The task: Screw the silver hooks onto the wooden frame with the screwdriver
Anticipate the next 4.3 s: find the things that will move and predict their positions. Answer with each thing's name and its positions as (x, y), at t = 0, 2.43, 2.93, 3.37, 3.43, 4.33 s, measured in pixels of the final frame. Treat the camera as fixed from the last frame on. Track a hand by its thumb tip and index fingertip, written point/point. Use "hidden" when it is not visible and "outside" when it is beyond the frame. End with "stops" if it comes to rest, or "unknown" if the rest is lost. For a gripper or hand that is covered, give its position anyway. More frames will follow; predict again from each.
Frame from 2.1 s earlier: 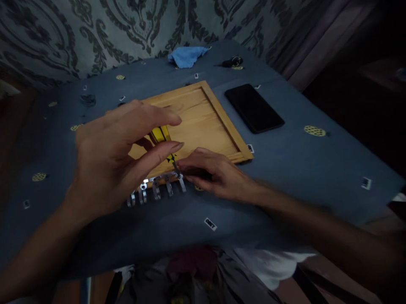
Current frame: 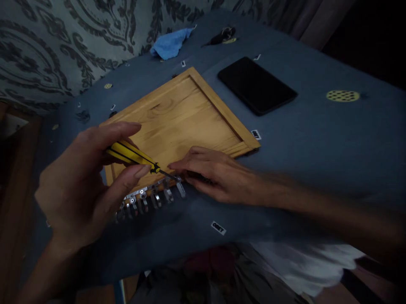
yellow and black screwdriver: (141, 160) hidden hidden hidden hidden (149, 164)

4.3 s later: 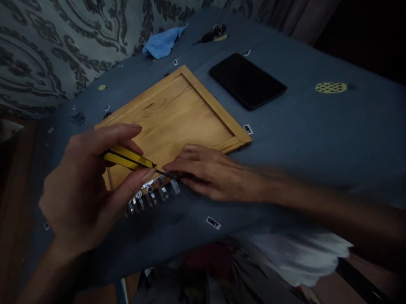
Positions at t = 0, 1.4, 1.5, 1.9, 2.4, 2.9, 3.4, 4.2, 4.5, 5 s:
yellow and black screwdriver: (137, 162) (128, 162) (127, 163) (126, 162) (121, 159) (131, 158) (128, 163) (113, 154) (118, 157) (117, 163)
left hand: (142, 170)/(138, 126) (135, 165)/(132, 131) (135, 166)/(133, 134) (136, 168)/(133, 136) (138, 160)/(128, 122) (146, 164)/(137, 127) (147, 168)/(141, 131) (128, 162)/(116, 118) (128, 164)/(128, 123) (128, 167)/(124, 128)
right hand: (182, 179)/(162, 174) (174, 204)/(156, 169) (172, 199)/(156, 169) (173, 196)/(156, 171) (174, 195)/(156, 171) (173, 195)/(157, 170) (172, 196)/(157, 170) (172, 199)/(158, 170) stops

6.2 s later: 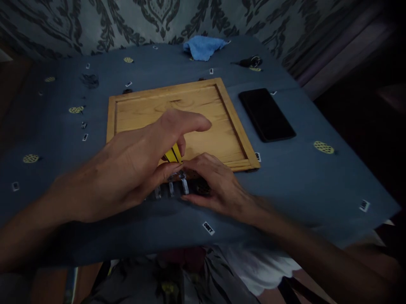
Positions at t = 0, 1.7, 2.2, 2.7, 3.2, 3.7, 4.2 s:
yellow and black screwdriver: (174, 155) hidden hidden (158, 145) (194, 149) (262, 165) (248, 172)
left hand: (184, 163)/(212, 130) (213, 172)/(246, 159) (214, 167)/(243, 151) (177, 159)/(189, 102) (209, 159)/(238, 112) (187, 198)/(173, 174) (189, 197)/(175, 175)
right hand: (180, 197)/(177, 168) (179, 197)/(176, 171) (178, 196)/(177, 170) (180, 201)/(175, 166) (188, 183)/(185, 149) (215, 170)/(211, 142) (208, 176)/(202, 147)

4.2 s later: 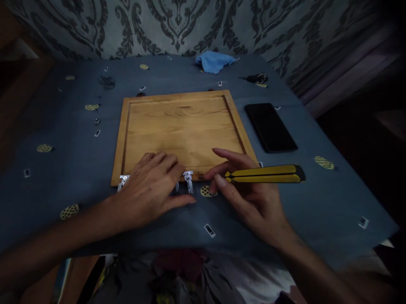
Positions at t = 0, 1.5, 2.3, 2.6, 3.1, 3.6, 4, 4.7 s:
yellow and black screwdriver: (254, 176) (237, 170) (213, 163) (202, 168) (202, 169) (193, 170) (199, 168) (196, 159)
right hand: (215, 177)/(212, 150) (211, 171)/(207, 169) (192, 174)/(192, 158) (186, 175)/(189, 171) (193, 172)/(188, 158) (177, 179)/(185, 158) (171, 172)/(200, 166) (175, 161)/(194, 169)

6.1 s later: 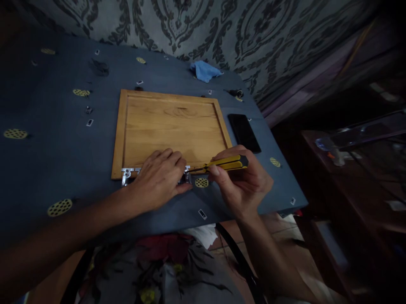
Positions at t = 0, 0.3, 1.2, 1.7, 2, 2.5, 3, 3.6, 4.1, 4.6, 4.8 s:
yellow and black screwdriver: (221, 165) (214, 160) (237, 167) (224, 164) (221, 163) (218, 160) (234, 160) (225, 164) (218, 167) (233, 166) (228, 167)
right hand: (207, 162)/(211, 164) (200, 165)/(200, 156) (217, 163)/(217, 163) (209, 162)/(209, 165) (205, 163)/(206, 164) (203, 165)/(203, 166) (224, 158)/(221, 158) (211, 164)/(210, 164) (201, 165)/(203, 166) (220, 163)/(219, 164) (215, 165)/(215, 166)

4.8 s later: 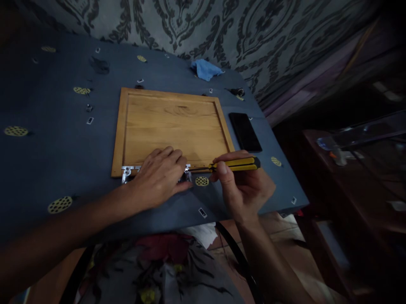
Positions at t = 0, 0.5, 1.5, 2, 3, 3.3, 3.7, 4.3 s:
yellow and black screwdriver: (228, 165) (223, 165) (232, 161) (227, 162) (217, 157) (215, 159) (246, 157) (227, 159)
right hand: (216, 163)/(215, 164) (209, 164)/(207, 165) (221, 159)/(218, 161) (214, 161)/(211, 162) (201, 157)/(207, 165) (198, 159)/(206, 167) (232, 150)/(230, 154) (215, 156)/(215, 157)

